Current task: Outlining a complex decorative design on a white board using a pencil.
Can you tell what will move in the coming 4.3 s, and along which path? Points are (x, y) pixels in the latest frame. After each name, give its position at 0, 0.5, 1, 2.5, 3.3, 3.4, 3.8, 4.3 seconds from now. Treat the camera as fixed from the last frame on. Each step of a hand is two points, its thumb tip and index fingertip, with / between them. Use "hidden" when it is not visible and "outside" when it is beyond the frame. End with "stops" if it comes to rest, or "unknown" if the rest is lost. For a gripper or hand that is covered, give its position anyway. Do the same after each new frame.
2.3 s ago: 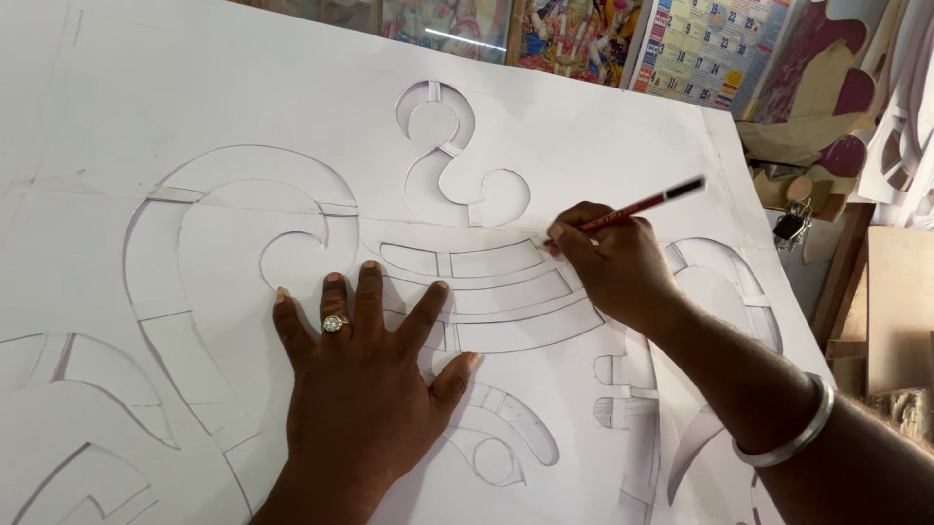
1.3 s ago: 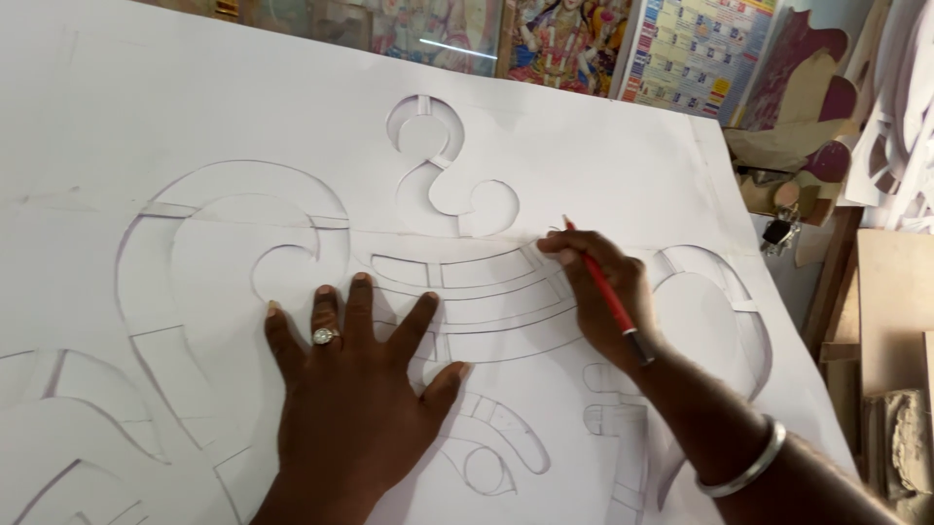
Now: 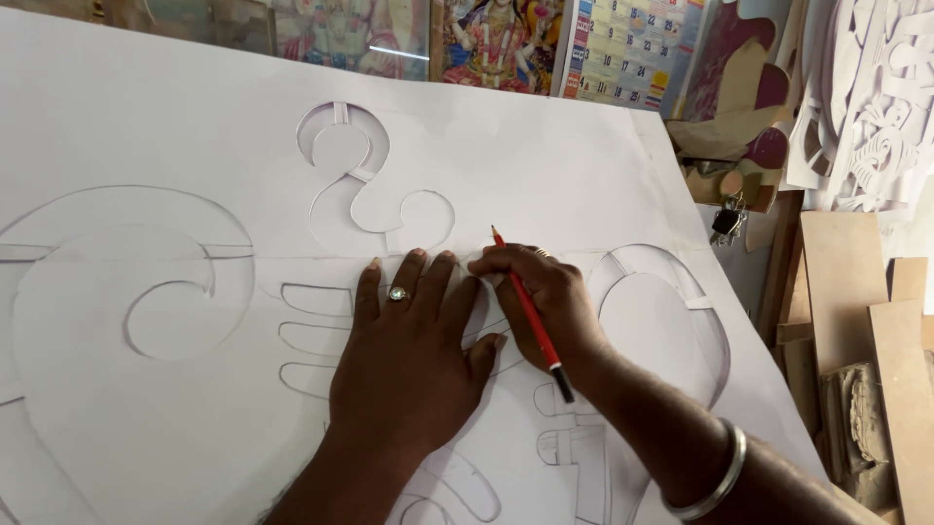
red pencil with black end: (533, 316) (568, 216) (546, 193) (583, 189) (589, 207) (575, 224) (578, 222) (573, 233)
left hand: (491, 340)/(469, 274) (490, 346)/(474, 284) stops
right hand: (497, 278)/(479, 264) (498, 238)/(487, 241) (486, 231)/(485, 243) (525, 230)/(523, 243) (522, 244)/(519, 253) (509, 259)/(508, 265) (512, 253)/(512, 262) (502, 261)/(501, 271)

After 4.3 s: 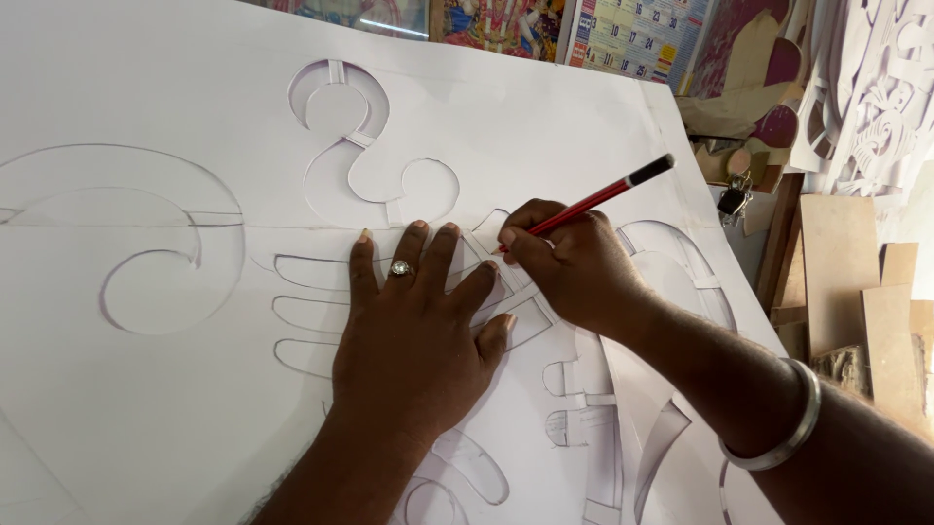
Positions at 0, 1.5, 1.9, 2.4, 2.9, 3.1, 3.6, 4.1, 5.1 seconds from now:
red pencil with black end: (584, 206) (543, 179) (511, 180) (496, 178) (454, 132) (459, 133) (475, 111) (483, 113) (519, 100)
right hand: (508, 235)/(507, 246) (466, 204)/(469, 208) (442, 218)/(445, 220) (433, 219)/(442, 223) (402, 184)/(415, 196) (408, 184)/(419, 196) (421, 161)/(428, 177) (423, 163)/(429, 180) (467, 151)/(474, 165)

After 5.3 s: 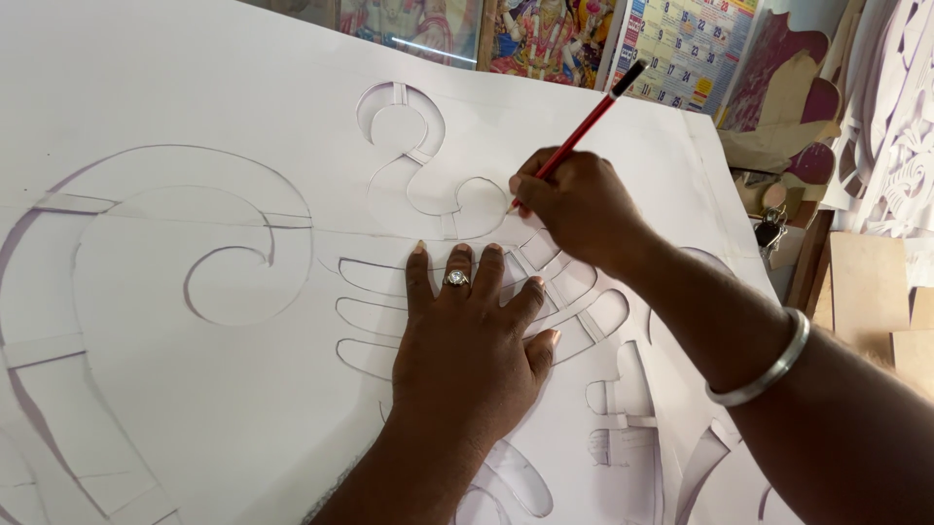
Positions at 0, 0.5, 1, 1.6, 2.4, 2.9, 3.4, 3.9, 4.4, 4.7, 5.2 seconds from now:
red pencil with black end: (578, 136) (541, 178) (579, 141) (532, 94) (539, 146) (536, 162) (529, 169) (517, 136) (486, 123) (484, 110) (495, 100)
right hand: (517, 183)/(520, 197) (473, 220)/(477, 227) (521, 183)/(522, 197) (481, 141)/(487, 156) (472, 188)/(471, 200) (471, 203)/(472, 217) (460, 210)/(462, 220) (456, 187)/(459, 199) (425, 171)/(428, 180) (424, 152)/(428, 166) (436, 138)/(442, 153)

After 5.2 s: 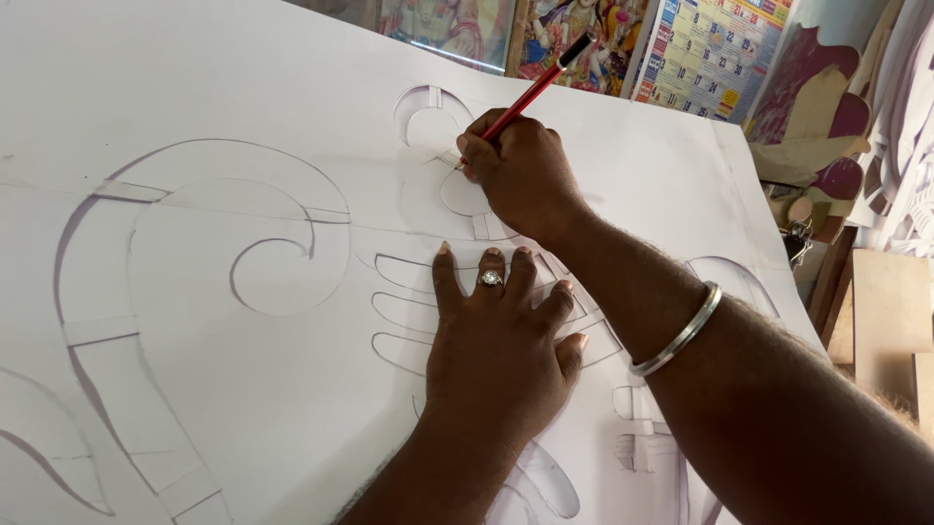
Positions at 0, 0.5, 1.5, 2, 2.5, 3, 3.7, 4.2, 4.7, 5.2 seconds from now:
red pencil with black end: (524, 102) (478, 74) (484, 142) (514, 146) (423, 86) (488, 72) (518, 108) (525, 124) (545, 149) (423, 164)
right hand: (463, 139)/(468, 154) (436, 119)/(446, 140) (435, 207)/(450, 224) (460, 212)/(469, 224) (387, 152)/(404, 171) (438, 124)/(449, 139) (454, 151)/(459, 169) (462, 177)/(468, 194) (486, 206)/(489, 219) (329, 226)/(331, 222)

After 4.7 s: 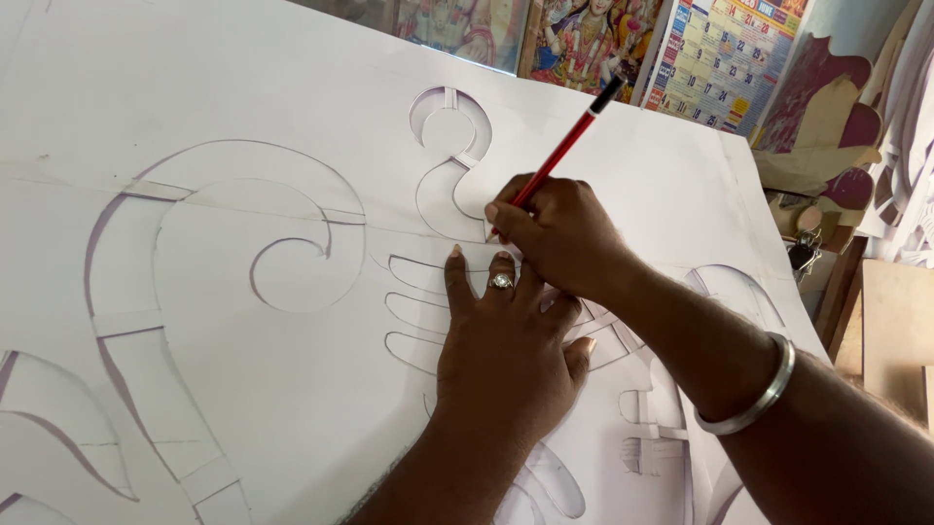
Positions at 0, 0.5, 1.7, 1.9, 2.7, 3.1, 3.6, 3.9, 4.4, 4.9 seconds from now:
red pencil with black end: (556, 156) (438, 169) (301, 140) (283, 143) (325, 116) (345, 123) (349, 123) (354, 127) (382, 121) (359, 147)
left hand: (583, 343)/(560, 289) (579, 332)/(560, 295) (599, 352)/(576, 274) (595, 350)/(576, 273) (588, 357)/(578, 279) (584, 357)/(577, 278) (584, 364)/(582, 285) (583, 355)/(572, 275) (580, 355)/(572, 277) (585, 360)/(578, 284)
right hand: (496, 210)/(498, 223) (345, 226)/(347, 222) (262, 209)/(276, 226) (256, 221)/(269, 233) (295, 187)/(303, 200) (323, 194)/(326, 209) (324, 199)/(331, 220) (327, 202)/(334, 226) (337, 185)/(337, 196) (297, 195)/(291, 195)

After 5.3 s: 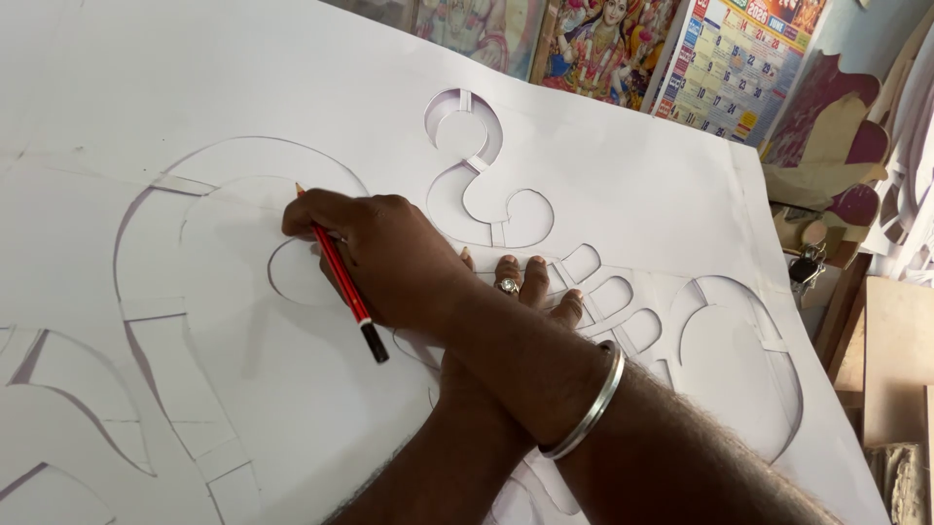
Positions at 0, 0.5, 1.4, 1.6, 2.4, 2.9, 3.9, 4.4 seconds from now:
red pencil with black end: (341, 276) (542, 236) (578, 302) (567, 305) (555, 309) (563, 319) (380, 184) (381, 180)
left hand: (596, 368)/(572, 287) (583, 353)/(563, 287) (558, 338)/(537, 273) (526, 318)/(522, 301) (333, 281)/(326, 237) (300, 318)/(227, 225) (336, 332)/(256, 213) (338, 331)/(260, 214)
right hand: (317, 251)/(294, 233) (471, 195)/(459, 180) (540, 264)/(524, 250) (536, 267)/(525, 254) (525, 271)/(518, 255) (525, 279)/(517, 261) (319, 228)/(320, 230) (324, 224)/(324, 233)

